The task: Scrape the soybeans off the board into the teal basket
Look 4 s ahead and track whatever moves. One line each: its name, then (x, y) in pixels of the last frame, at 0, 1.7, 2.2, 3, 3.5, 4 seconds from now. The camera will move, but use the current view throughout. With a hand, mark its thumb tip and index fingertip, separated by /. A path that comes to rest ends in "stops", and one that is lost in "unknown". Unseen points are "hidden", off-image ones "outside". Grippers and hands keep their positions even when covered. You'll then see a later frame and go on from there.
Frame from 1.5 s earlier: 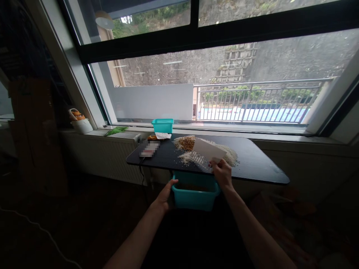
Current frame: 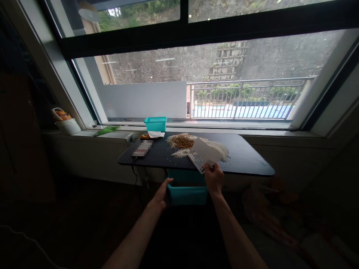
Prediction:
white slotted plastic scraper: (203, 155) (208, 146) (208, 146) (209, 146) (195, 139) (167, 148)
teal plastic basket with beans: (188, 188) (190, 186) (193, 187) (193, 187) (174, 185) (156, 184)
left hand: (174, 178)/(180, 181) (174, 175)/(180, 178) (177, 177)/(182, 179) (176, 175)/(181, 178) (158, 175)/(161, 179) (137, 180)/(143, 182)
right hand: (205, 162)/(207, 159) (212, 150)/(213, 147) (212, 149)/(213, 146) (214, 149)/(213, 148) (200, 145)/(200, 146) (175, 150)/(173, 150)

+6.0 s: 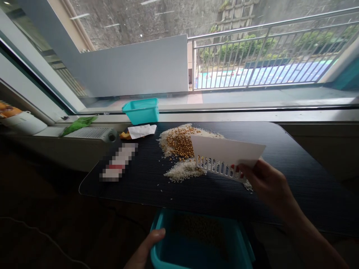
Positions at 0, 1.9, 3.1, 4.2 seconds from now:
white slotted plastic scraper: (225, 156) (216, 179) (180, 188) (198, 179)
teal plastic basket with beans: hidden (189, 242) (169, 233) (155, 226)
right hand: (239, 166)/(238, 163) (230, 190)/(228, 181) (182, 207)/(190, 200) (195, 198)/(195, 202)

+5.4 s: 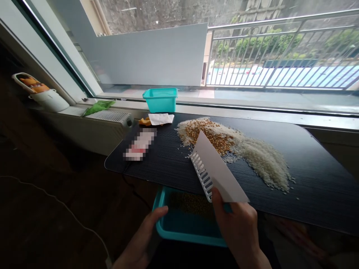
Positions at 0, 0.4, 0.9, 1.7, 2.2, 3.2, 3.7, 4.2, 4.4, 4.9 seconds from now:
white slotted plastic scraper: (215, 170) (249, 174) (287, 164) (272, 153) (251, 157) (227, 159) (236, 165) (271, 185) (258, 175) (275, 184)
teal plastic basket with beans: (192, 217) (217, 223) (230, 227) (241, 235) (236, 233) (231, 232) (231, 233) (229, 235) (227, 233) (226, 232)
small batch of soybeans: (223, 146) (223, 146) (223, 146) (223, 146) (219, 155) (213, 167) (213, 173) stops
left hand: (167, 206)/(173, 206) (190, 207)/(193, 207) (197, 198)/(201, 198) (208, 208)/(210, 206) (202, 207)/(204, 204) (191, 204)/(196, 203) (196, 212)/(200, 203) (189, 213)/(197, 211) (191, 212)/(196, 209) (188, 211)/(194, 206)
right hand: (218, 189)/(213, 184) (250, 195)/(247, 192) (287, 182)/(282, 192) (280, 168)/(273, 168) (261, 173)/(255, 175) (242, 168)/(238, 175) (253, 177)/(245, 174) (281, 205)/(272, 194) (268, 191)/(256, 183) (286, 202)/(273, 192)

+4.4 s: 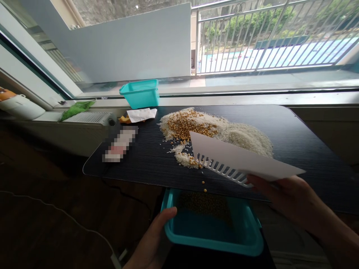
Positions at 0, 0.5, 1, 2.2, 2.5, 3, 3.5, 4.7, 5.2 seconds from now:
white slotted plastic scraper: (238, 161) (256, 169) (271, 184) (228, 176) (236, 168) (245, 162) (238, 160) (253, 186) (235, 168)
teal plastic basket with beans: (212, 222) (210, 222) (210, 218) (197, 213) (196, 213) (200, 214) (200, 213) (199, 213) (195, 211)
small batch of soybeans: (194, 161) (196, 162) (196, 162) hidden hidden (193, 161) (194, 163) (193, 162) (194, 169)
left hand: (175, 207)/(183, 202) (172, 206)/(180, 200) (177, 204)/(185, 203) (167, 202)/(175, 198) (165, 204)/(173, 201) (168, 205)/(174, 202) (167, 204)/(173, 200) (169, 204)/(176, 202) (165, 204)/(173, 200)
right hand: (247, 178)/(237, 171) (265, 186)/(254, 177) (282, 207)/(274, 201) (232, 195)/(230, 196) (241, 192)/(239, 191) (249, 183)/(250, 188) (244, 180)/(245, 186) (262, 202)/(261, 202) (241, 190)/(242, 191)

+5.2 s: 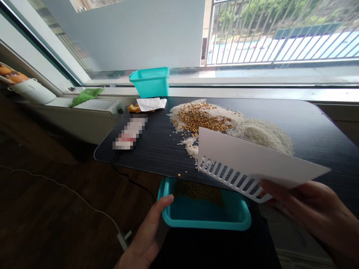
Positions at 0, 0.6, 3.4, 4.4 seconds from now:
white slotted plastic scraper: (252, 164) (250, 165) (296, 197) (259, 160)
teal plastic basket with beans: (204, 204) (199, 203) (220, 214) (213, 210)
left hand: (174, 195)/(181, 191) (170, 193)/(177, 189) (185, 199)/(190, 197) (181, 196)/(185, 192)
right hand: (261, 189)/(258, 189) (256, 187)/(255, 189) (309, 215)/(305, 220) (266, 177)/(261, 180)

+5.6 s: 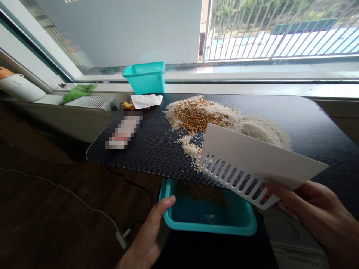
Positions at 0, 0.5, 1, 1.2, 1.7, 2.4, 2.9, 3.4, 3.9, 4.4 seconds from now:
white slotted plastic scraper: (254, 165) (248, 163) (237, 162) (239, 157) (231, 163) (143, 153) (210, 156) (279, 159) (268, 154) (262, 157)
teal plastic basket with beans: (208, 207) (207, 206) (189, 197) (186, 196) (183, 194) (154, 190) (162, 198) (212, 215) (215, 217) (214, 214)
small batch of soybeans: (199, 164) (196, 167) hidden hidden hidden (205, 152) (205, 152) (205, 152) (205, 152) (203, 157)
left hand: (176, 195)/(183, 193) (175, 195)/(181, 192) (161, 192)/(166, 187) (157, 192)/(162, 186) (155, 190)/(161, 187) (124, 191)/(135, 187) (131, 200)/(141, 193) (162, 213)/(165, 196) (180, 201)/(183, 191) (178, 199)/(184, 195)
right hand: (265, 180)/(261, 182) (257, 182)/(254, 186) (242, 185)/(241, 188) (241, 183)/(241, 187) (236, 187)/(235, 189) (156, 164)/(159, 174) unknown

